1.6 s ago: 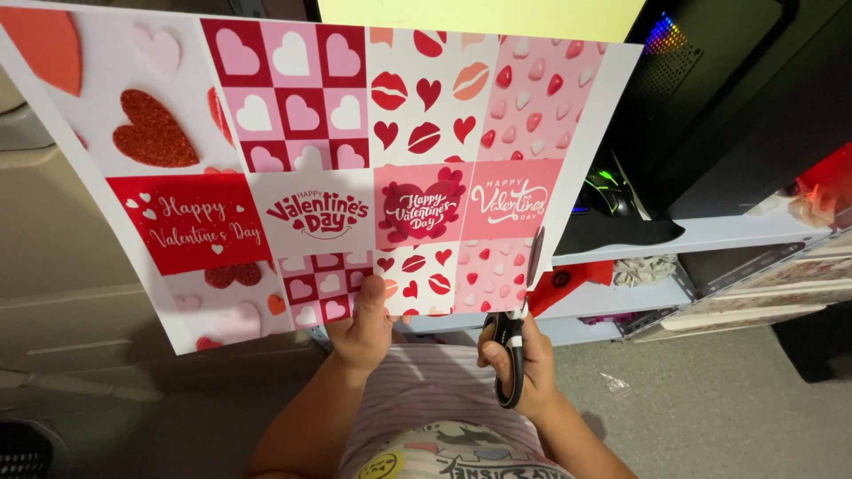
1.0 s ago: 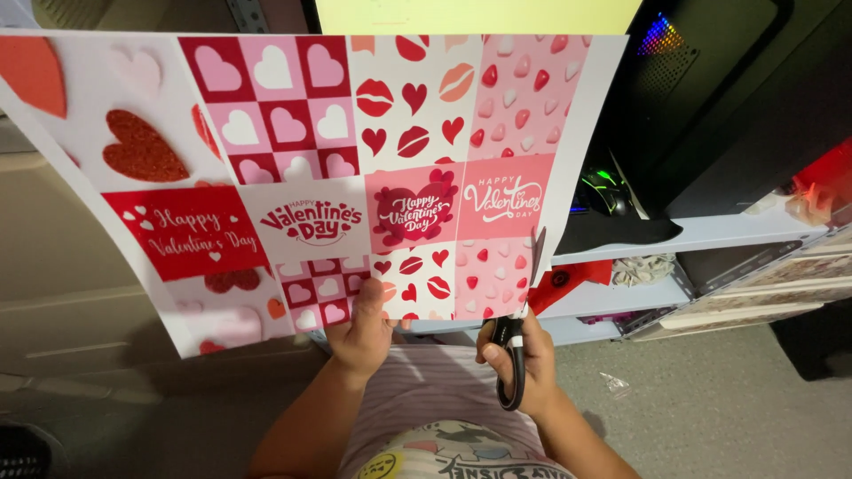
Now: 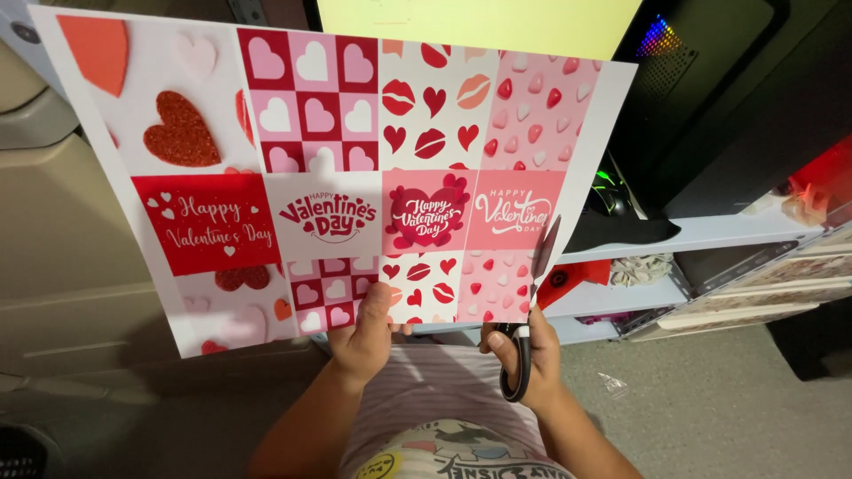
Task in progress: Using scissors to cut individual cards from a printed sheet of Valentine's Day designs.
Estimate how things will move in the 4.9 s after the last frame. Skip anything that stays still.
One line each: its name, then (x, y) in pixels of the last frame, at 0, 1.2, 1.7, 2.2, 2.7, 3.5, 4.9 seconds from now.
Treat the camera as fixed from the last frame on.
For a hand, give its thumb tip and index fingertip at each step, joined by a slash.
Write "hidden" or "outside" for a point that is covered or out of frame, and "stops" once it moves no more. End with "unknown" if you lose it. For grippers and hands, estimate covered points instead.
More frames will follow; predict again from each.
Valentine's Day printed sheet: (346, 192) (344, 194) (351, 193) (347, 174) (337, 170) (351, 199) (346, 186)
black-handled scissors: (524, 317) (524, 311) (528, 312) (541, 308) (546, 279) (554, 278) (551, 273)
left hand: (385, 291)/(390, 307) (386, 292)/(387, 317) (387, 288)/(393, 301) (384, 272)/(393, 288) (374, 277)/(385, 295) (390, 299)/(398, 309) (380, 288)/(389, 301)
right hand: (494, 336)/(495, 319) (494, 331)/(496, 324) (495, 331)/(500, 307) (518, 346)/(521, 276) (540, 355)/(522, 269) (533, 336)/(514, 287) (520, 335)/(504, 279)

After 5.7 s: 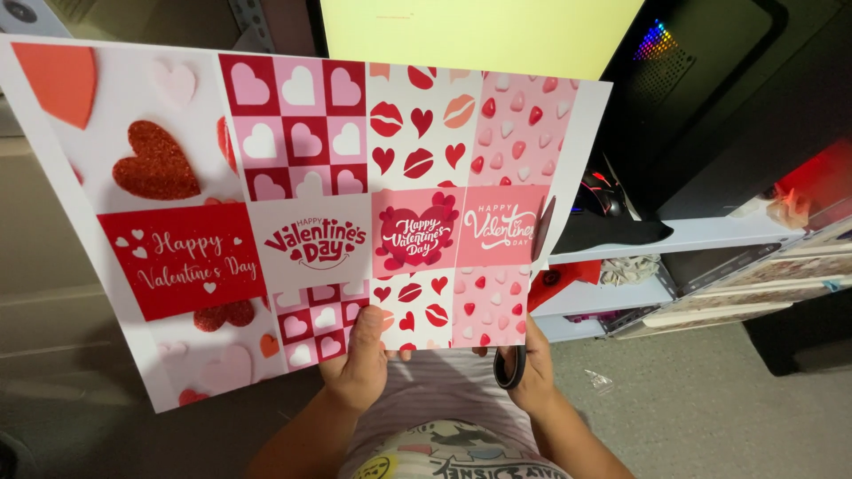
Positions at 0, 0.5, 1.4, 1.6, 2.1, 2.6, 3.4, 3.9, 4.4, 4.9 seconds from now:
Valentine's Day printed sheet: (335, 221) (338, 229) (336, 229) (332, 231) (325, 243) (331, 247) (329, 243) (337, 251) stops
black-handled scissors: (530, 290) (528, 291) (526, 290) (524, 287) (524, 282) (528, 275) (532, 269) (532, 265) (534, 260) (541, 255)
left hand: (375, 315)/(382, 321) (378, 317)/(388, 322) (379, 319)/(383, 327) (374, 320)/(375, 320) (368, 330)/(379, 332) (375, 332)/(382, 334) (375, 328)/(379, 332) (373, 334)/(382, 337) (377, 337)/(384, 338) (381, 332)/(389, 334)
right hand: (502, 340)/(489, 331) (501, 340)/(489, 332) (503, 338)/(488, 333) (499, 340)/(486, 332) (501, 349)/(485, 297) (501, 343)/(488, 289) (502, 324)/(491, 286) (503, 323)/(491, 289) (502, 327)/(494, 286) (508, 320)/(497, 279)

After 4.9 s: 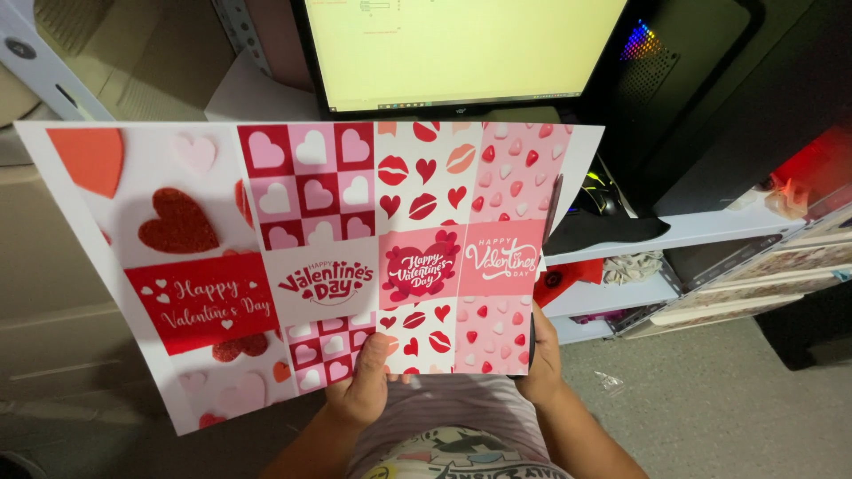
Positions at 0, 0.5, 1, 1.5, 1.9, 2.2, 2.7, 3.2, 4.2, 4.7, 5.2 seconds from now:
Valentine's Day printed sheet: (341, 261) (348, 280) (346, 278) (347, 266) (352, 255) (356, 251) (355, 258) (352, 266) (354, 263) (349, 268) (345, 297)
black-handled scissors: (541, 269) (547, 270) (543, 266) (547, 257) (549, 242) (557, 241) (550, 245) (549, 240) (549, 237) (530, 237) (522, 314)
left hand: (383, 343)/(391, 345) (390, 349)/(399, 361) (386, 351)/(399, 358) (388, 342)/(397, 350) (389, 333)/(398, 337) (394, 331)/(399, 337) (389, 336)/(398, 341) (388, 340)/(398, 348) (388, 338)/(400, 346) (385, 343)/(395, 356) (379, 374)/(392, 405)
right hand: (508, 333)/(497, 291) (510, 335)/(502, 297) (510, 327)/(500, 292) (513, 320)/(502, 282) (528, 311)/(500, 279) (534, 319)/(508, 278) (529, 310)/(505, 278) (520, 309)/(505, 280) (535, 323)/(503, 284) (518, 314)/(492, 293) (516, 317)/(486, 325)

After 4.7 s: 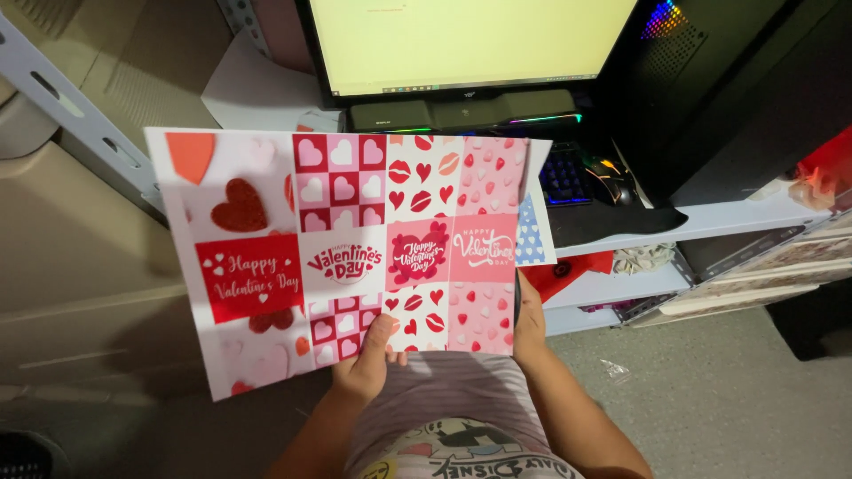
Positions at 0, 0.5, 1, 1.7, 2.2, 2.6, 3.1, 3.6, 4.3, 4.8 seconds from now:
Valentine's Day printed sheet: (357, 253) (354, 271) (358, 254) (353, 240) (367, 239) (442, 302) (447, 331) (453, 334) (502, 276) (528, 238)
black-handled scissors: (519, 226) (511, 296) (535, 245) (547, 274) (562, 273) (624, 318) (624, 336) (631, 338) (634, 376) (474, 423)
white paper strip: hidden (519, 174) (489, 131) (489, 131) (489, 131) (489, 131) (489, 131) (489, 131) hidden hidden
left hand: (387, 321)/(396, 334) (382, 341)/(393, 369) (379, 329)/(391, 344) (376, 313)/(390, 334) (380, 317)/(386, 324) (371, 313)/(343, 336) (396, 282)/(357, 309) (337, 383)/(379, 342) (409, 312)/(397, 269) (445, 294)/(431, 224)
right hand: (507, 293)/(485, 278) (506, 298)/(479, 305) (519, 273)/(502, 289) (528, 312)/(517, 306) (531, 315)/(522, 293) (561, 338)/(561, 310) (552, 344)/(569, 344) (555, 338)/(576, 346) (579, 359)/(583, 361) (456, 464)/(445, 441)

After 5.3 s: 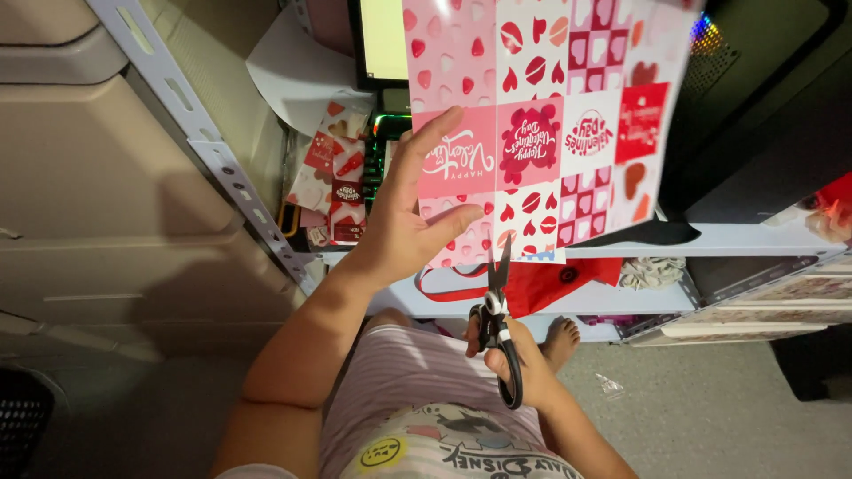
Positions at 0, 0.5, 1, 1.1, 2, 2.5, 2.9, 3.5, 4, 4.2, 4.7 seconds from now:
Valentine's Day printed sheet: (552, 130) (524, 139) (534, 139) (534, 139) (534, 138) (535, 137) (542, 138) stops

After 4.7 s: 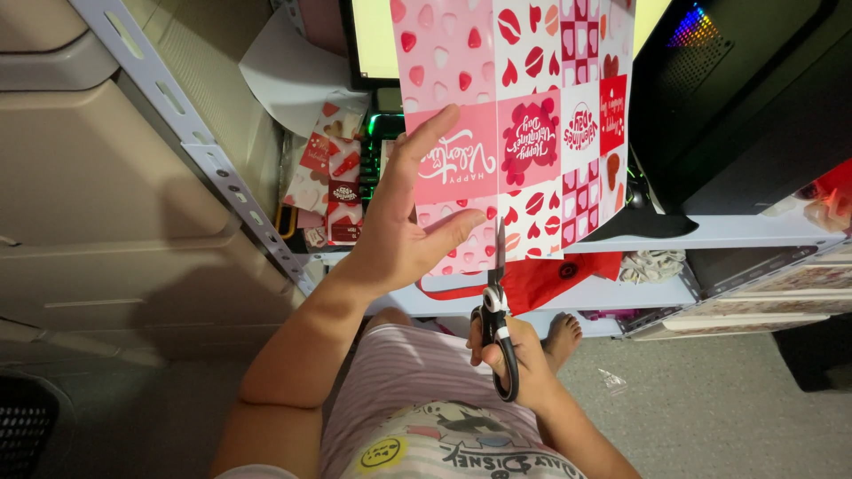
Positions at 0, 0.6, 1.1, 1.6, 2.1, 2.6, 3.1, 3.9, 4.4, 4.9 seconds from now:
Valentine's Day printed sheet: (538, 133) (539, 133) (550, 136) (544, 135) (551, 134) (536, 141) (555, 161) (568, 158) (560, 165) (587, 182)
left hand: (481, 212)/(445, 120) (481, 213)/(446, 123) (484, 215)/(451, 122) (485, 216)/(451, 124) (483, 217)/(449, 125) (487, 219)/(452, 129) (498, 236)/(465, 144) (500, 238)/(465, 144) (488, 222)/(471, 141) (495, 234)/(480, 154)

